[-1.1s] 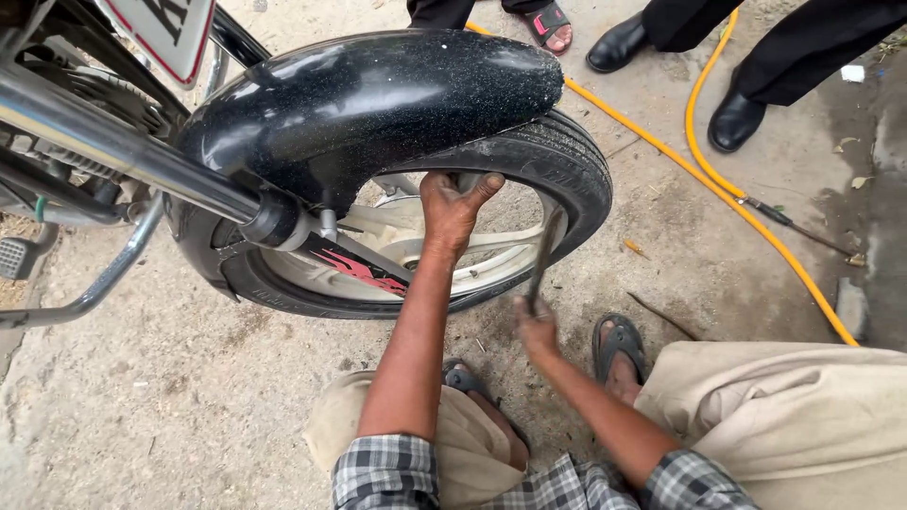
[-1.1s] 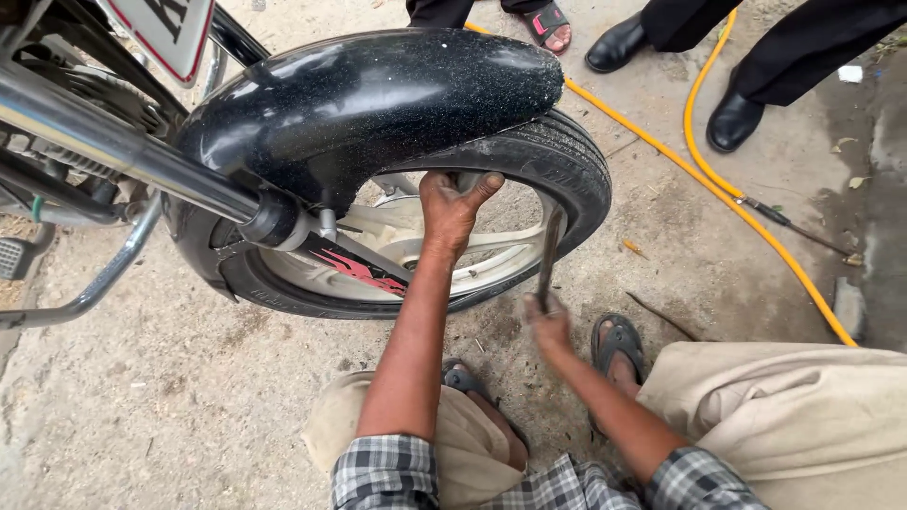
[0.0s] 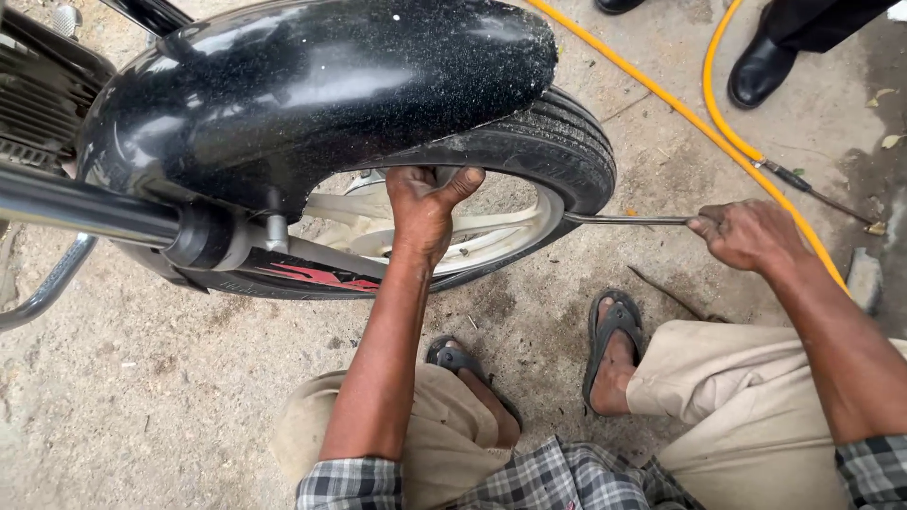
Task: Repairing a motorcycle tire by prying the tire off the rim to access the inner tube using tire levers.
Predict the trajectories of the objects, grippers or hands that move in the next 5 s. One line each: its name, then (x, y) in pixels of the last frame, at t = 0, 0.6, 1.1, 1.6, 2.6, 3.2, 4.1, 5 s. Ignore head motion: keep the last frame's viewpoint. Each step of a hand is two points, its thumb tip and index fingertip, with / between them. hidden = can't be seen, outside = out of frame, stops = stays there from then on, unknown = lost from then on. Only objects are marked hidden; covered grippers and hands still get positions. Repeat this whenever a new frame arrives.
metal tire lever: (660, 221) (495, 307) (591, 286) (628, 242) (472, 351) (595, 279) (575, 286) (625, 231)
motorcycle front wheel with black tire and white rim: (404, 220) (390, 232) (382, 232) (388, 223) (383, 229) (403, 234) (400, 224) (420, 249)
left hand: (479, 165)/(461, 150) (491, 163)/(467, 144) (481, 157)/(459, 142) (497, 170)/(455, 154) (494, 164)/(463, 137) (480, 164)/(461, 157) (452, 177)/(441, 188) (517, 209)/(518, 198)
right hand: (689, 221)/(698, 213) (489, 314)/(478, 331) (605, 308)/(603, 322) (628, 245)/(638, 241) (472, 353)/(459, 352) (582, 244)/(579, 246) (590, 199)/(573, 184) (600, 212)/(583, 199)

